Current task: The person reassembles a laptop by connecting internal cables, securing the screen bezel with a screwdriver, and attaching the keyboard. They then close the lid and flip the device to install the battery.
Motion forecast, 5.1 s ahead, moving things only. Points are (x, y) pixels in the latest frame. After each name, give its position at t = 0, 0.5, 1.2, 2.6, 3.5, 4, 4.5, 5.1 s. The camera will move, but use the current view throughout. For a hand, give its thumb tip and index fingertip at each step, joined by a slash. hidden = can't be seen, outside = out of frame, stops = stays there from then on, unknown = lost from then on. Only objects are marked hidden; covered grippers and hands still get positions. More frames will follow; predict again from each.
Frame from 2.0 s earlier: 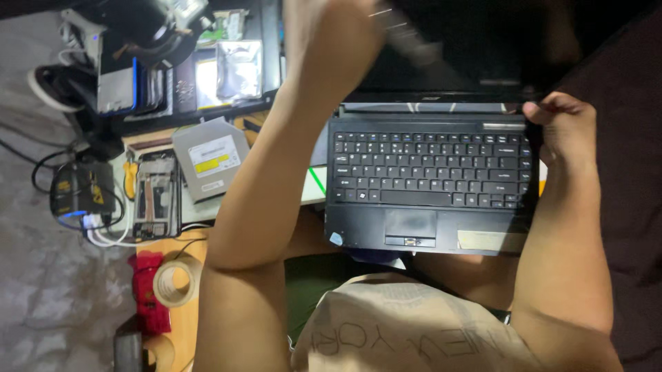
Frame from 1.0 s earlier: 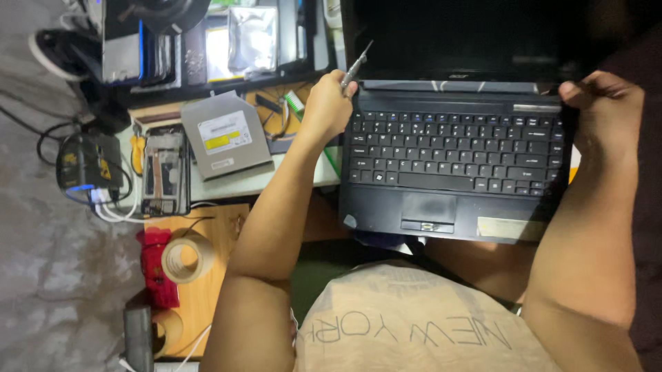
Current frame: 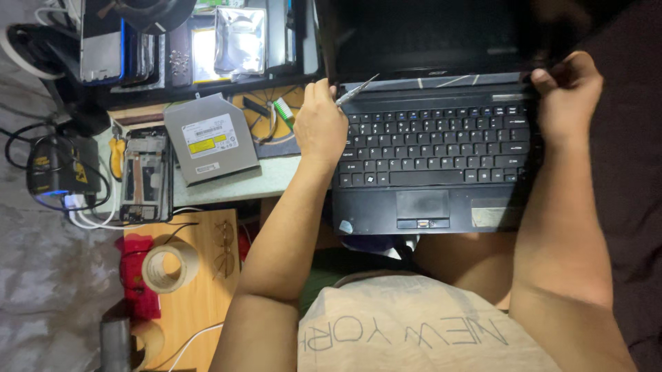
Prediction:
black Acer laptop: (434, 109) (434, 106) (440, 107) (442, 147) (444, 132) (443, 129) (444, 139) (445, 140)
precision screwdriver with red cap: (350, 95) (351, 87) (349, 89) hidden hidden hidden (322, 100) (312, 113)
left hand: (333, 89)/(330, 83) (329, 89)/(319, 63) (332, 93)/(323, 62) (348, 89)/(338, 72) (334, 88)/(332, 78) (323, 69)/(335, 76) (323, 92)/(333, 81) (307, 119)/(313, 99)
right hand: (535, 75)/(553, 76) (534, 72)/(565, 63) (548, 76)/(562, 52) (550, 91)/(546, 84) (551, 58)/(543, 58) (555, 62)/(546, 60) (570, 129)/(578, 118) (561, 122)/(550, 109)

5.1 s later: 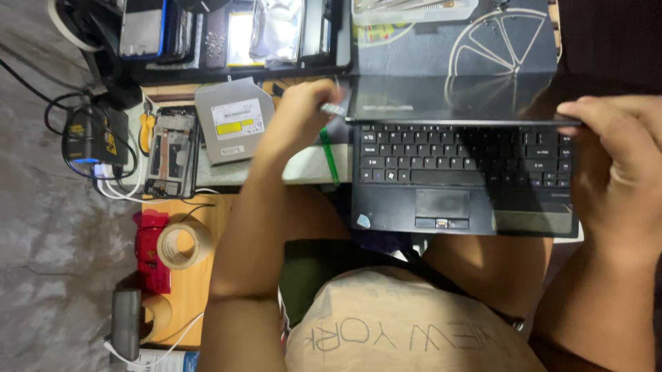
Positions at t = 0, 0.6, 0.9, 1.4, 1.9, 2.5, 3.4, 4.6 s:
black Acer laptop: (463, 147) (465, 142) (468, 142) (462, 130) (460, 147) (476, 143) (489, 150) (463, 152)
precision screwdriver with red cap: (333, 110) (396, 41) (397, 50) stops
left hand: (327, 115)/(336, 96) (382, 49)/(373, 37) (382, 15)/outside (390, 114)/(427, 89) (384, 108)/(420, 80) (387, 115)/(421, 90) (380, 211)/(400, 196) (376, 234)/(391, 220)
right hand: (581, 139)/(572, 125) (563, 136)/(576, 122) (567, 138)/(604, 148) (423, 167)/(439, 140) (339, 138)/(355, 89) (349, 130)/(353, 105) (433, 186)/(443, 158) (612, 105)/(586, 111)

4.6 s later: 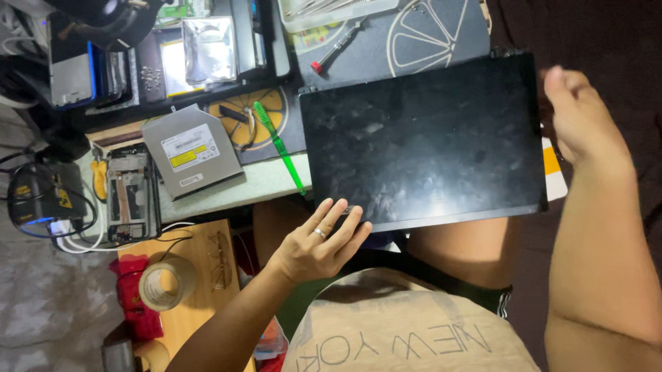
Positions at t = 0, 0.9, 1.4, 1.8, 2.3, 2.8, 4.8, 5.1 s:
black Acer laptop: (424, 143) (439, 142) (448, 122) (451, 126) (435, 145) (439, 158) (419, 131) (422, 125)
left hand: (355, 239)/(367, 222) (352, 193)/(348, 166) (333, 116)/(321, 105) (327, 120)/(314, 105) (329, 110)/(320, 102) (381, 133)/(375, 114) (385, 50)/(406, 35) (394, 57)/(406, 34)
right hand: (560, 71)/(539, 80) (551, 61)/(541, 43) (570, 71)/(564, 34) (583, 70)/(557, 38) (555, 56)/(534, 45) (532, 45)/(511, 47) (454, 190)/(467, 178) (513, 63)/(518, 62)

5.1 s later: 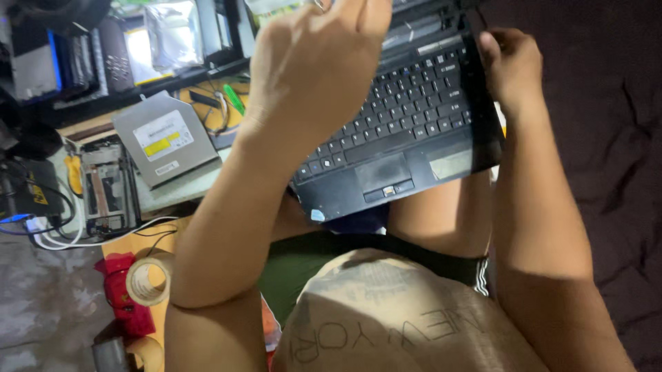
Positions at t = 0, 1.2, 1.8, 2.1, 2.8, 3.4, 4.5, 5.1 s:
black Acer laptop: (393, 109) (424, 109) (428, 110) (406, 118) (423, 130) (424, 136) (400, 137) (421, 131)
left hand: (351, 35)/(361, 10) (408, 71)/(422, 36) (401, 86)/(413, 55) (393, 130)/(403, 108) (298, 102)/(262, 72) (293, 91)/(278, 88) (294, 99)/(280, 86) (289, 108)/(279, 96)
right hand: (479, 41)/(484, 41) (464, 32)/(460, 28) (483, 35)/(474, 30) (483, 43)/(473, 36) (491, 49)/(474, 49) (502, 59)/(484, 48) (471, 38)/(468, 47) (541, 37)/(535, 24)

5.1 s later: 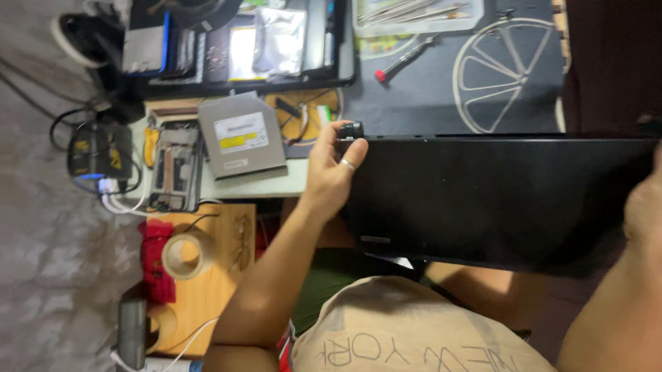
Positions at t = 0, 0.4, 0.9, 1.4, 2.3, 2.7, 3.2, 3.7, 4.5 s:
black Acer laptop: (491, 198) (500, 194) (492, 190) (496, 189) (498, 182) (507, 217) (537, 243) (463, 211) (444, 163)
left hand: (365, 144)/(358, 128) (374, 165)/(359, 143) (371, 151)/(367, 127) (355, 144)/(373, 126) (374, 122)/(379, 117) (391, 204)/(379, 166) (391, 230)/(396, 152) (241, 77)/(323, 100) (365, 7)/(385, 11)
right hand: (651, 139)/(645, 121) (579, 157)/(594, 136) (569, 166)/(592, 146) (585, 144)/(613, 126) (615, 71)/(651, 61) (626, 116)/outside (565, 261)/(658, 255) (481, 339)/outside (506, 167)/(502, 126)

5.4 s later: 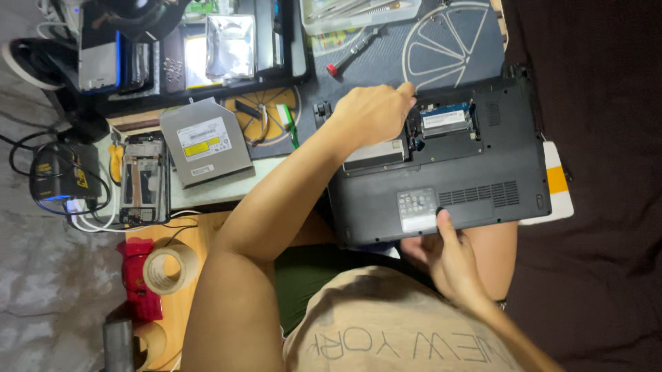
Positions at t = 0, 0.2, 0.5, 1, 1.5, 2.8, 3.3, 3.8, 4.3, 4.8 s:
black Acer laptop: (434, 163) (436, 160) (427, 159) (433, 173) (424, 167) (403, 152) (402, 141) (419, 155) (422, 163) (435, 172)
left hand: (411, 101)/(401, 99) (408, 99)/(399, 96) (406, 104)/(400, 96) (382, 139)/(381, 108) (366, 153)/(355, 122) (328, 141)/(331, 112) (326, 147)/(329, 122) (326, 140)/(324, 117) (322, 146)/(325, 123) (334, 89)/(336, 80)
right hand: (445, 211)/(420, 216) (468, 233)/(458, 232) (511, 68)/(519, 94) (523, 87)/(524, 100) (371, 139)/(363, 110) (355, 136)/(355, 114) (340, 132)/(344, 109) (347, 123)/(349, 110) (341, 127)/(352, 116) (346, 122)/(359, 116)

